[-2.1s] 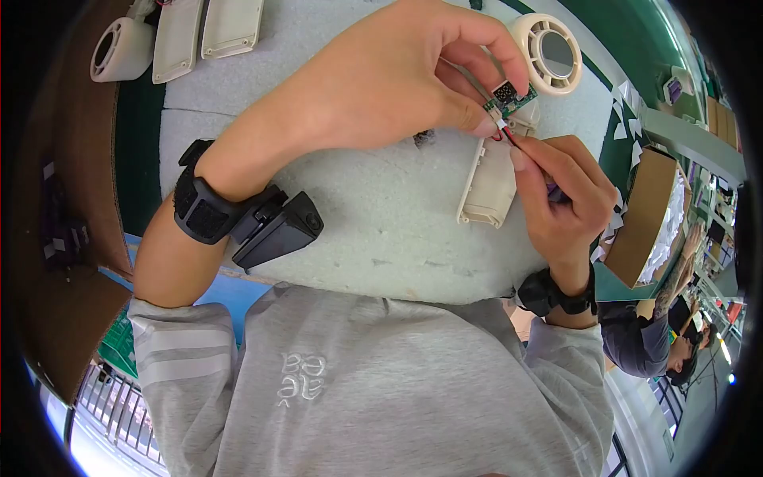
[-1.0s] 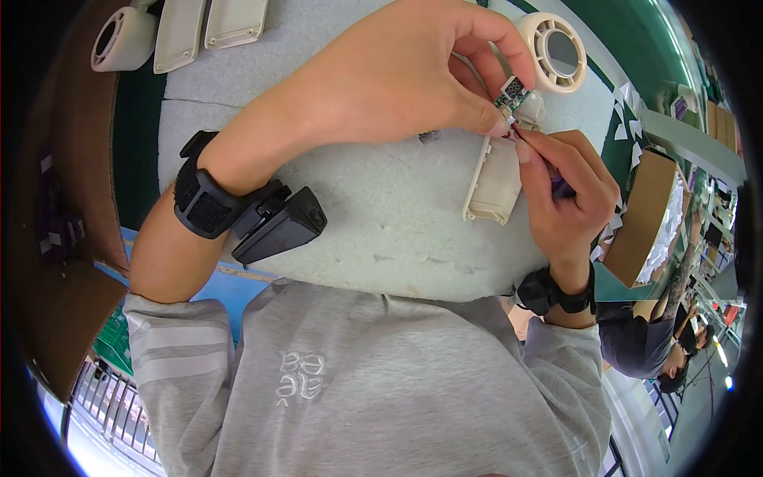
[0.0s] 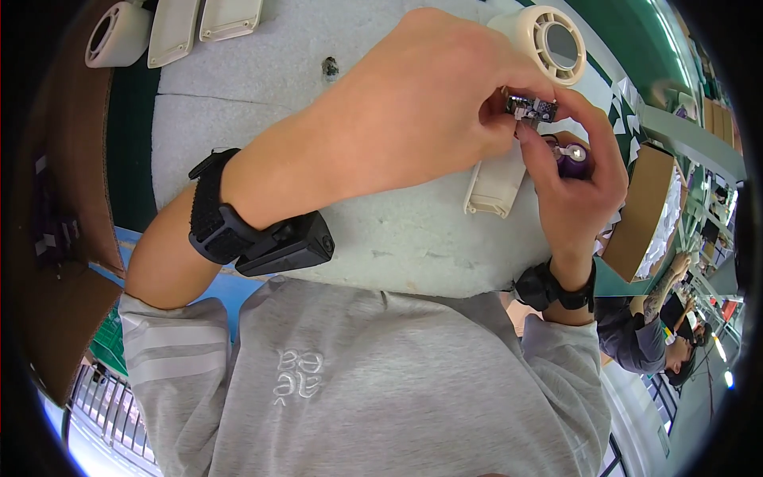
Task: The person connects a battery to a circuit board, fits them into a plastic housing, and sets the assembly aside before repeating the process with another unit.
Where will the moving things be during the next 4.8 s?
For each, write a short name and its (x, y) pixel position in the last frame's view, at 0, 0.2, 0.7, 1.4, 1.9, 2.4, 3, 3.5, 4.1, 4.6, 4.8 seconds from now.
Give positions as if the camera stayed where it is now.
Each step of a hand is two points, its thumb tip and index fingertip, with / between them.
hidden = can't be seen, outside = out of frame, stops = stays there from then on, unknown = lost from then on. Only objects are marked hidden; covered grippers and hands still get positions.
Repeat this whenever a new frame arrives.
cream handheld fan housing: (513, 153) (513, 153) (513, 153) (513, 153) (513, 153) (513, 153) (513, 153) (513, 153) (504, 140) (493, 103) (497, 98)
purple battery pack: (571, 161) (572, 159) (571, 161) (567, 155) (577, 163) (568, 172) (568, 170) (574, 165) (554, 187) (560, 142) (542, 150)
small green circuit board: (531, 109) (532, 104) (533, 111) (536, 111) (536, 115) (519, 126) (522, 119) (527, 114) (523, 109) (500, 71) (495, 70)
left hand: (526, 129)/(564, 86) (530, 123)/(563, 79) (493, 115)/(517, 90) (512, 129)/(514, 109) (516, 103)/(530, 84) (501, 130)/(532, 98) (500, 113)/(533, 92) (507, 113)/(540, 109) (509, 104)/(547, 92) (490, 88)/(520, 65) (485, 89)/(509, 62)
right hand: (521, 130)/(549, 90) (521, 128)/(549, 94) (519, 130)/(552, 96) (518, 126)/(547, 95) (523, 133)/(545, 107) (521, 142)/(540, 130) (523, 131)/(542, 110) (525, 129)/(543, 111) (523, 194)/(538, 117) (559, 170)/(545, 117) (556, 145)/(539, 137)

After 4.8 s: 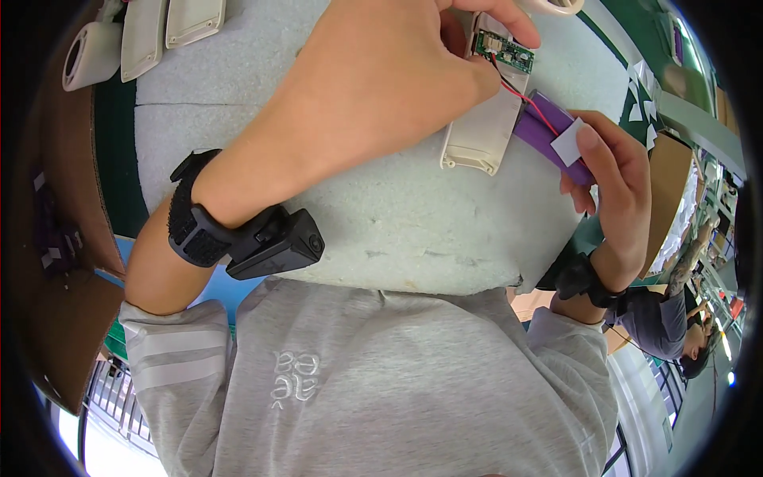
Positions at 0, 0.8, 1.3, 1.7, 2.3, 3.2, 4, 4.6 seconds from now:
cream handheld fan housing: (505, 83) (506, 99) (504, 104) (510, 106) (506, 103) (509, 96) (509, 113) (517, 111)
purple battery pack: (556, 137) (556, 119) (554, 115) (561, 115) (557, 110) (565, 109) (575, 187) (563, 191)
small green circuit board: (503, 51) (511, 53) (507, 57) (512, 57) (509, 53) (513, 53) (515, 71) (522, 70)
left hand: (492, 73)/(518, 42) (501, 65)/(534, 37) (502, 69)/(530, 44) (511, 64)/(530, 40) (504, 58)/(525, 40) (511, 64)/(537, 40) (519, 85)/(542, 58) (539, 93)/(539, 73)
right hand: (570, 133)/(552, 123) (572, 132)/(576, 121) (564, 132)/(568, 118) (573, 131)/(580, 116) (575, 130)/(576, 118) (557, 126)/(570, 67) (592, 230)/(562, 69) (539, 247)/(582, 134)

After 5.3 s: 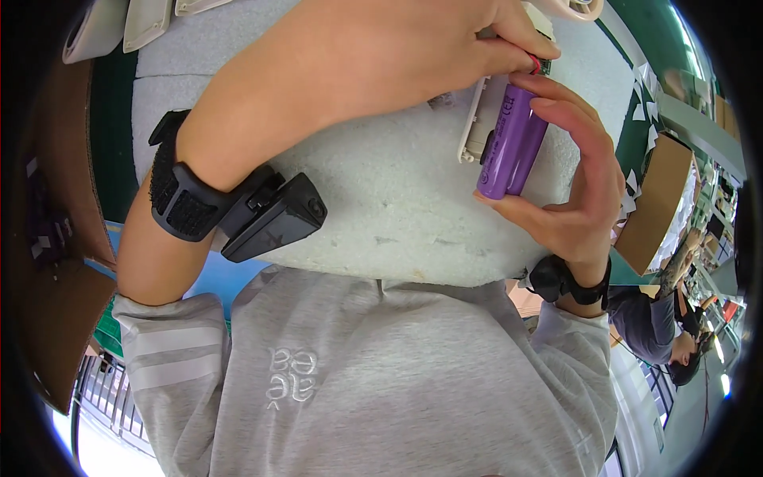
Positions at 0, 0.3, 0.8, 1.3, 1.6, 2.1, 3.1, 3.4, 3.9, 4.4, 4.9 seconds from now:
cream handheld fan housing: (495, 88) (496, 85) (488, 89) (515, 62) (510, 62) (509, 50) hidden hidden hidden hidden hidden
purple battery pack: (514, 141) (515, 136) (511, 125) (506, 119) (503, 125) (494, 108) hidden hidden hidden hidden hidden
small green circuit board: (540, 66) (538, 64) (524, 51) (509, 39) (509, 51) (508, 46) hidden hidden hidden hidden hidden
left hand: (533, 62)/(548, 51) (544, 53)/(553, 43) (533, 50)/(549, 42) (517, 54)/(533, 41) (508, 69)/(524, 47) (498, 92)/(551, 49) (498, 69)/(534, 21) (511, 52)/(469, 46) outside unknown
right hand: (488, 187)/(531, 98) (489, 173)/(536, 103) (494, 171)/(527, 106) (492, 159)/(521, 111) (484, 161)/(544, 147) (468, 154)/(533, 64) (628, 39)/(661, 24) outside outside outside outside

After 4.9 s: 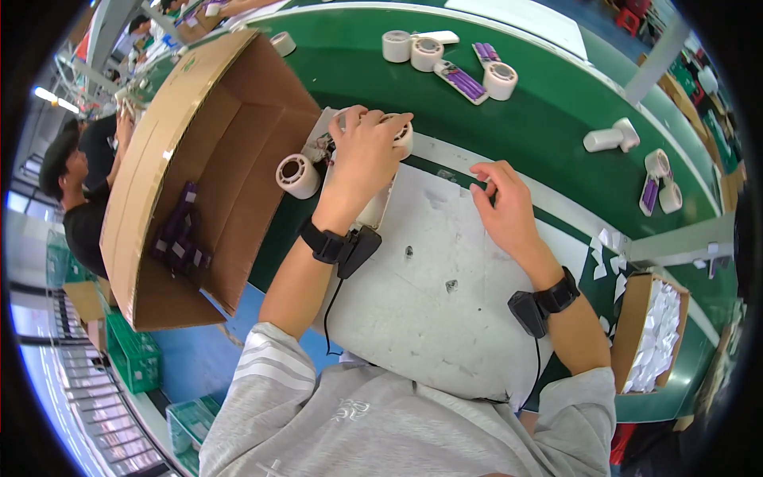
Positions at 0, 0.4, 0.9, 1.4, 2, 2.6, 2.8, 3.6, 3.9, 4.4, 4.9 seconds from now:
cream handheld fan housing: (403, 45) (403, 45) (431, 53) outside (527, 288) (523, 267) (518, 256) stops
purple battery pack: hidden hidden hidden (215, 256) (358, 224) (503, 232) (530, 287) (540, 299) (537, 297) (530, 305) (529, 304)
small green circuit board: hidden hidden hidden hidden (494, 291) (492, 270) (492, 272) (493, 281) (494, 273) (497, 271) (502, 272)
left hand: (400, 152)/(407, 118) (277, 197)/(255, 166) (231, 243)/(212, 230) (213, 261)/(203, 244) (341, 233)/(366, 194) (501, 254)/(512, 212) (498, 287)/(522, 256) (492, 291)/(502, 276) (494, 288)/(505, 270) (493, 292)/(497, 273) (496, 290)/(505, 274)
right hand: (477, 190)/(476, 173) (482, 123)/(478, 96) (428, 53)/(412, 31) outside (534, 258)/(532, 212) (538, 264)/(569, 227) (530, 291)/(557, 254) (517, 286)/(524, 270) (510, 288)/(515, 275) (509, 293)/(511, 281) (506, 298)/(512, 281)

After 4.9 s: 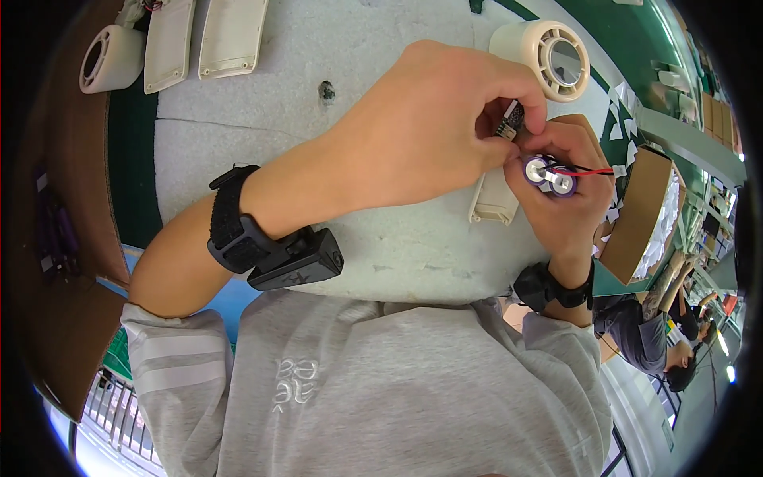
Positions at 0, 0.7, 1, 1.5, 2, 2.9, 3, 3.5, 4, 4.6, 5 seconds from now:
cream handheld fan housing: (536, 81) (536, 81) (536, 81) (536, 81) (536, 81) (506, 160) (505, 163) (512, 130) (511, 104) (510, 100) (513, 96)
purple battery pack: (550, 176) (551, 194) (567, 190) (571, 183) (570, 182) (575, 154) (572, 157) (573, 177) (559, 197) (560, 184) (548, 192)
small green circuit board: (510, 122) (517, 143) (514, 144) (510, 145) (515, 140) (518, 149) (519, 150) (510, 142) (531, 128) (514, 123) (513, 127)
left hand: (502, 153)/(520, 128) (497, 156)/(542, 128) (506, 157)/(552, 125) (487, 152)/(542, 115) (491, 147)/(537, 121) (501, 154)/(553, 135) (496, 156)/(543, 134) (479, 146)/(525, 133) (507, 141)/(528, 115) (496, 133)/(522, 109) (486, 138)/(523, 115)
right hand: (507, 158)/(522, 136) (513, 172)/(519, 155) (524, 152)/(537, 134) (524, 157)/(535, 136) (521, 153)/(533, 131) (530, 147)/(553, 115) (534, 147)/(551, 117) (584, 125)/(550, 131) (532, 152)/(538, 153) (514, 147)/(516, 140) (508, 153)/(512, 146)

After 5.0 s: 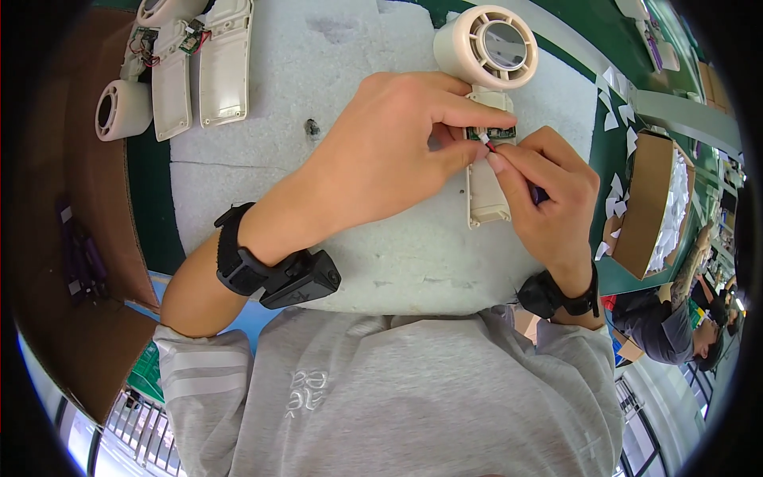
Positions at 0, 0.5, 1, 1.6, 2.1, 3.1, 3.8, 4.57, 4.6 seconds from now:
cream handheld fan housing: (490, 103) (493, 100) (495, 101) (496, 98) (488, 122) (471, 81) (467, 88) (469, 83) (469, 81)
purple battery pack: (538, 193) (537, 201) (532, 202) (554, 175) (530, 172) (539, 154) (519, 132) stops
small green circuit board: (491, 134) (495, 129) (497, 130) (497, 128) (488, 150) (468, 107) stops
left hand: (468, 148)/(501, 119) (468, 148)/(508, 118) (465, 140)/(507, 117) (466, 142)/(500, 115) (460, 161)/(490, 139) (448, 123)/(487, 98) (430, 122)/(474, 101) stops
right hand: (494, 160)/(496, 152) (498, 163)/(501, 155) (501, 162)/(503, 153) (506, 149)/(514, 129) (486, 160)/(494, 123) (537, 188)/(528, 126) (537, 157)/(543, 144) (543, 157)/(549, 142) (543, 157)/(548, 142)

